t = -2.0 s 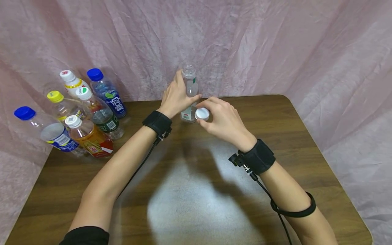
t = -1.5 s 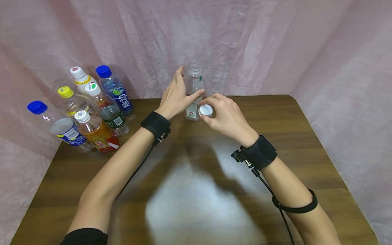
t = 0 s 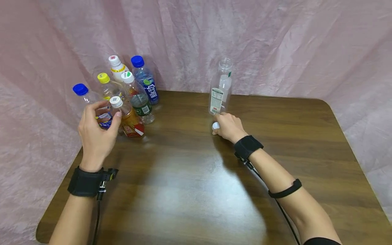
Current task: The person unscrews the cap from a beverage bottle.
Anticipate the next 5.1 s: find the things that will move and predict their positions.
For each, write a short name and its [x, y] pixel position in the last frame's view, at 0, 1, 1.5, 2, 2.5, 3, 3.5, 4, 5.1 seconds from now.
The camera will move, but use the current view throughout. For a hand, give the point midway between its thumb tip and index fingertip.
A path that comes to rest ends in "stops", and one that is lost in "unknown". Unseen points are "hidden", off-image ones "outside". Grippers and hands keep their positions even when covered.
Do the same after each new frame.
tea bottle with orange and red label: [129, 120] [128, 120] [127, 123] [167, 116] [219, 122] [224, 125] stops
white cap with gray printed code: [116, 101] [116, 103] [114, 104] [161, 93] [222, 100] [228, 104] stops
left hand: [111, 108] [122, 110] [120, 113] [165, 107] [220, 112] [227, 116] stops
right hand: [212, 128] [226, 124] [226, 124] [228, 114] [238, 99] [232, 98] [226, 105] [224, 105] [223, 105]

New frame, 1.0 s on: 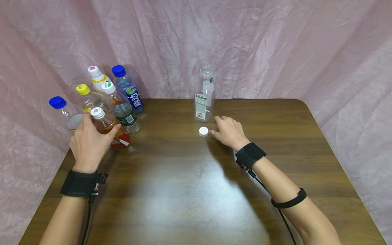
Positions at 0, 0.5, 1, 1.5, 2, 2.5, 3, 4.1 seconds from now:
tea bottle with orange and red label: [111, 130] [110, 133] [152, 124] [203, 126] [209, 129] stops
white cap with gray printed code: [97, 113] [96, 114] [144, 101] [205, 105] [211, 109] stops
left hand: [105, 120] [103, 123] [149, 115] [204, 117] [211, 120] stops
right hand: [211, 127] [211, 128] [212, 118] [220, 103] [214, 102] [209, 109] [207, 109] [206, 110]

